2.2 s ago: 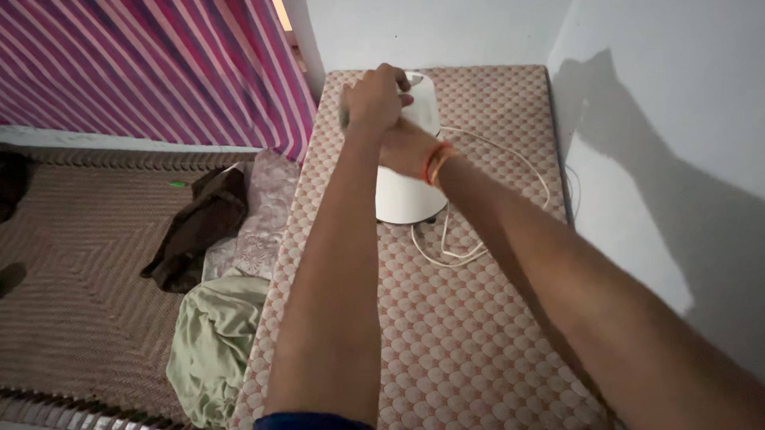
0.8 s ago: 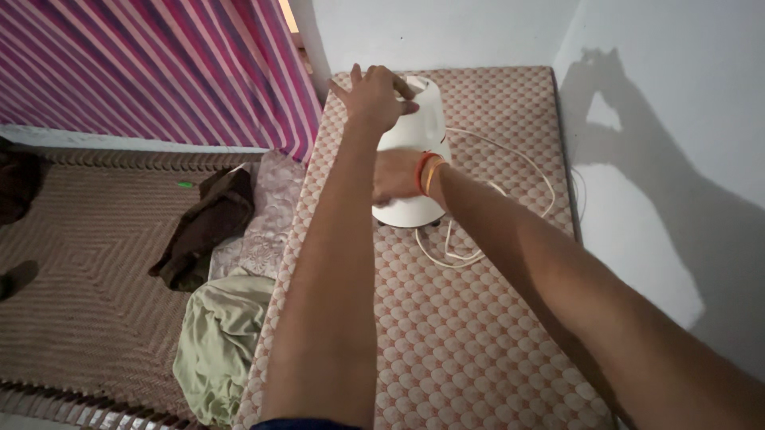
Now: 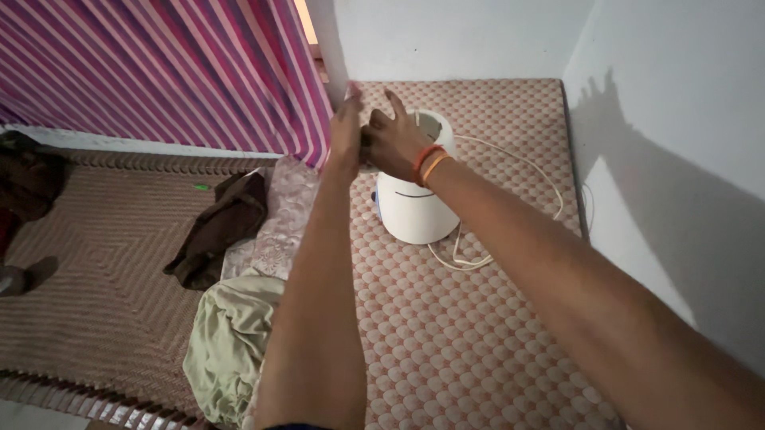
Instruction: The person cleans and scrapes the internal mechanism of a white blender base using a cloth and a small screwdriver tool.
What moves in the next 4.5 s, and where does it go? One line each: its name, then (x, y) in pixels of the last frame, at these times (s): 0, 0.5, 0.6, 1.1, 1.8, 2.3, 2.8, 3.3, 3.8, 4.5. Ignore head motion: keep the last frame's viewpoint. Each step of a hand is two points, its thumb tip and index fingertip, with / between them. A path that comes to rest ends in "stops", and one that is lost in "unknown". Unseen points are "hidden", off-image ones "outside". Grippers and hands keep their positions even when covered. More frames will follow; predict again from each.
grey-green cleaning cloth: (365, 141) (376, 137) (374, 146) (412, 93) (403, 97) (371, 171) (371, 153) (368, 185) (373, 178) (362, 172)
left hand: (351, 88)/(360, 95) (370, 126)/(370, 122) (368, 137)/(372, 130) (394, 93)/(397, 87) (385, 91)/(395, 91) (379, 148)/(382, 151) (380, 115)/(392, 120) (372, 159)/(380, 158) (378, 159)/(382, 155) (368, 153)/(361, 159)
right hand: (369, 155)/(370, 156) (378, 116)/(394, 100) (373, 117)/(391, 110) (377, 111)/(410, 90) (371, 114)/(410, 73) (368, 110)/(407, 74) (366, 114)/(404, 78) stops

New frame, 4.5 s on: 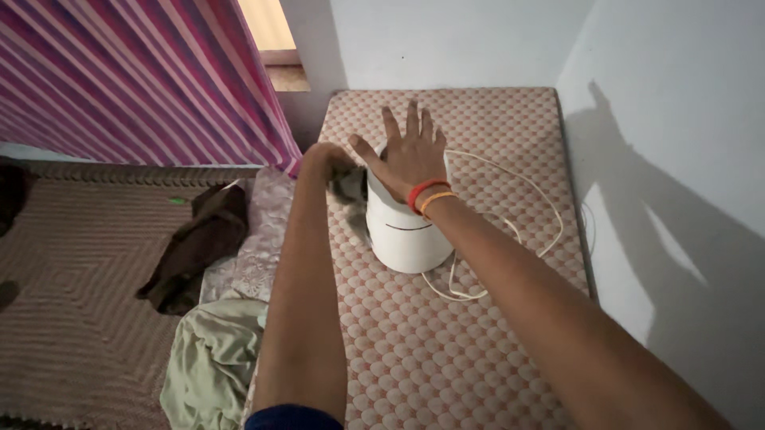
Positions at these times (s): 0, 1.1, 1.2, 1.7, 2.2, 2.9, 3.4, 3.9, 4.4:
white blender base: (406, 215) (407, 217) (408, 215) (407, 219) (412, 215) (418, 208) (380, 200) stops
grey-green cleaning cloth: (350, 191) (362, 182) (363, 193) (350, 185) (380, 127) (425, 125) (384, 128) (385, 125) (419, 167)
left hand: (356, 172)/(349, 177) (378, 146)/(375, 153) (375, 167)/(373, 175) (367, 137)/(353, 159) (356, 52)/(342, 65) (447, 113)/(390, 94) (361, 97)/(350, 121) (346, 105)/(339, 129) (347, 113)/(345, 134)
right hand: (354, 144)/(390, 107) (356, 146)/(389, 111) (356, 147)/(390, 111) (363, 144)/(391, 109) (379, 137)/(388, 110) (433, 116)/(409, 126) (395, 137)/(398, 126) (383, 127)/(390, 124) (421, 170)/(430, 160)

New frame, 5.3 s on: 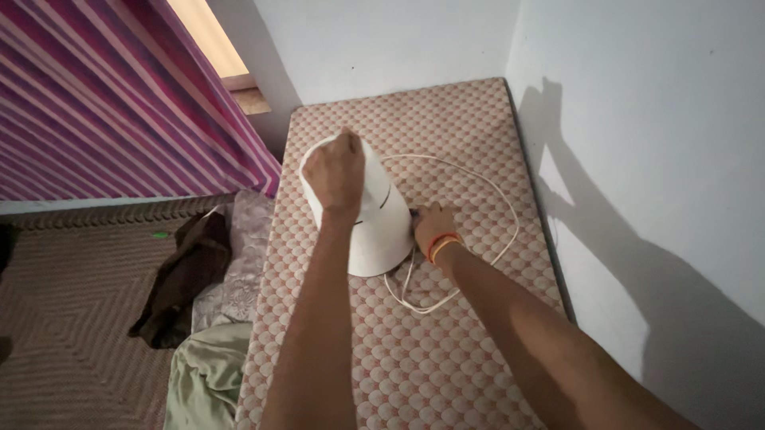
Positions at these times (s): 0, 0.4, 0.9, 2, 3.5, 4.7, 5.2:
white blender base: (369, 213) (361, 222) (366, 224) stops
grey-green cleaning cloth: (415, 216) (424, 210) (401, 90) (384, 141) (382, 141) (409, 154) (419, 138)
white power cord with plug: (501, 195) (509, 195) (451, 205) (424, 203) (394, 124) (395, 151) (388, 131)
left hand: (343, 132)/(346, 153) (336, 145)/(335, 163) (354, 150)/(350, 169) (437, 156)/(435, 173) (403, 133)/(391, 145) (395, 154)/(413, 138) (391, 143)/(399, 130)
right hand: (420, 225)/(422, 220) (437, 199)/(435, 191) (425, 99)/(422, 85) (393, 114)/(381, 135) (390, 96)/(392, 115) (434, 83)/(386, 126) (432, 89)/(408, 101)

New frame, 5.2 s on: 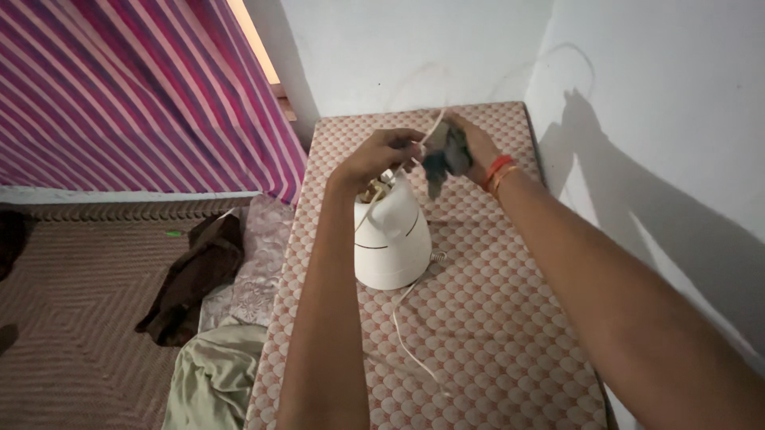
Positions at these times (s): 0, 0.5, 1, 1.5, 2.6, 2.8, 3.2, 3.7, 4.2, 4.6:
grey-green cleaning cloth: (445, 153) (429, 121) (409, 172) (413, 130) (420, 124) (411, 150) (412, 187) (398, 95) (372, 131) (365, 124)
white power cord with plug: (423, 141) (430, 146) (391, 170) (414, 177) (414, 176) (432, 194) (397, 157) (378, 142) (435, 315) (363, 124)
left hand: (421, 154)/(427, 143) (419, 162)/(429, 153) (362, 96)/(377, 104) (421, 155)/(419, 170) (442, 152)/(434, 179) (384, 107)/(402, 153) (370, 120)/(377, 131) (377, 138)/(375, 122) (372, 146)/(373, 127) (368, 141)/(364, 124)
right hand: (460, 107)/(436, 117) (441, 82)/(426, 98) (397, 135)/(394, 163) (421, 95)/(413, 120) (442, 89)/(423, 108) (416, 116)/(405, 133) (393, 164)/(402, 176) (390, 106)/(408, 96) (355, 128)/(373, 114) (367, 112)/(368, 108)

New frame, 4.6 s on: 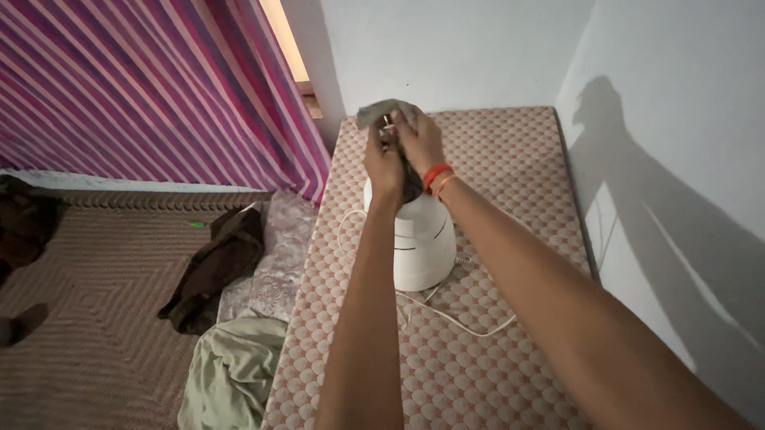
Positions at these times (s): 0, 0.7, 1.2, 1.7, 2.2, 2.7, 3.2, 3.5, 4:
grey-green cleaning cloth: (390, 124) (406, 153) (409, 157) (412, 159) (416, 160) (417, 164) (433, 153) (399, 135) (406, 141)
white power cord with plug: (387, 124) (415, 223) (421, 225) (423, 223) (420, 226) (422, 225) (388, 130) (419, 206) (411, 195)
left hand: (391, 142)/(388, 124) (388, 155)/(387, 135) (390, 155)/(387, 142) (390, 154)/(387, 150) (396, 153)/(394, 144) (400, 153)/(397, 147) (372, 129)/(385, 128) (381, 143)/(378, 124) (388, 149)/(387, 125)
right hand: (393, 113)/(393, 108) (413, 120)/(410, 135) (410, 122)/(410, 125) (416, 133)/(417, 132) (410, 125)/(419, 134) (417, 128)/(433, 140) (504, 116)/(482, 124) (381, 127)/(389, 111) (396, 116)/(409, 121)

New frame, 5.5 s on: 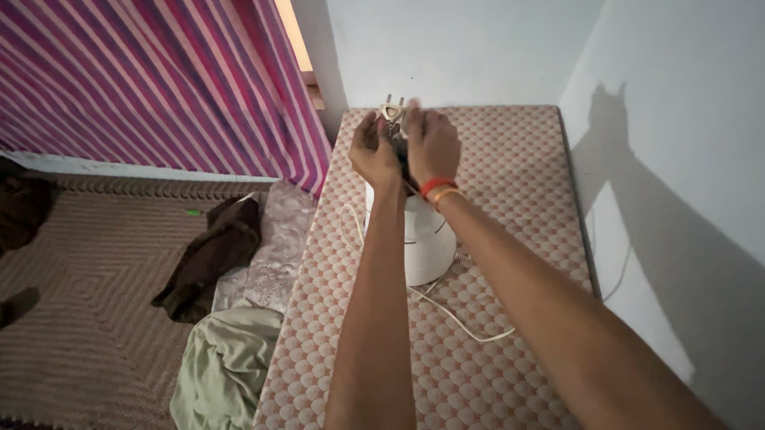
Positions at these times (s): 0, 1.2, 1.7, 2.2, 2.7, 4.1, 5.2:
grey-green cleaning cloth: (400, 143) (409, 138) (402, 131) (387, 137) (395, 140) (398, 169) (398, 165)
white power cord with plug: (392, 115) (400, 108) (393, 112) (366, 122) (377, 105) (368, 92) (349, 120)
left hand: (384, 122)/(375, 112) (391, 127)/(389, 122) (381, 113)/(399, 129) (351, 123)/(373, 123) (367, 117)/(389, 117) (366, 107)/(380, 109) (366, 111)/(370, 116)
right hand: (411, 111)/(417, 128) (395, 115)/(405, 117) (391, 113)/(402, 134) (372, 137)/(380, 142) (384, 125)/(394, 139) (380, 128)/(378, 131) (386, 130)/(390, 146)

